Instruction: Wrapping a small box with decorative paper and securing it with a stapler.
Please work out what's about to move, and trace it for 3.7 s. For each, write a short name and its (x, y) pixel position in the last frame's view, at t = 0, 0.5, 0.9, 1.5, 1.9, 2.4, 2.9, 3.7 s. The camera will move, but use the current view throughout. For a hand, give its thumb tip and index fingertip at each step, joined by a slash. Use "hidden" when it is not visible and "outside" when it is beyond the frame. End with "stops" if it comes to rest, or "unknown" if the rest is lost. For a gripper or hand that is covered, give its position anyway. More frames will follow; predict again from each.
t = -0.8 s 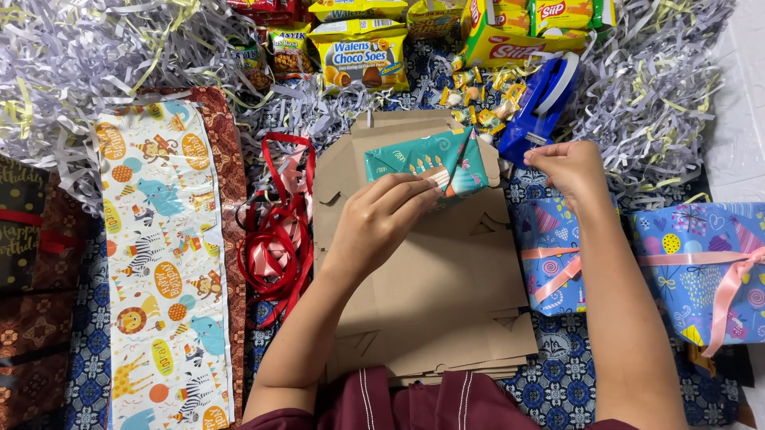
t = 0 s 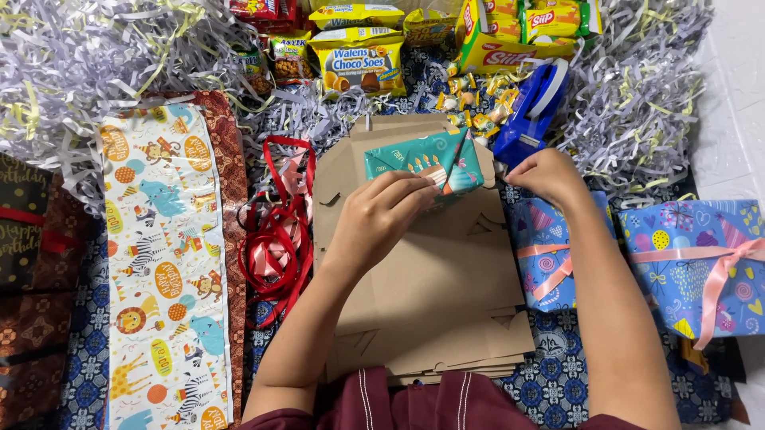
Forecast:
left hand: (434, 191)/(434, 191) (423, 193)/(432, 189) (429, 189)/(437, 188) (433, 188)/(434, 184) (435, 192)/(437, 183) (407, 185)/(420, 175) (430, 193)/(443, 177) (424, 192)/(440, 176)
right hand: (506, 182)/(509, 179) (485, 213)/(504, 176) (450, 202)/(487, 186) (440, 201)/(481, 199) (434, 197)/(479, 209) (490, 204)/(500, 185) (443, 208)/(451, 203) (443, 211)/(444, 211)

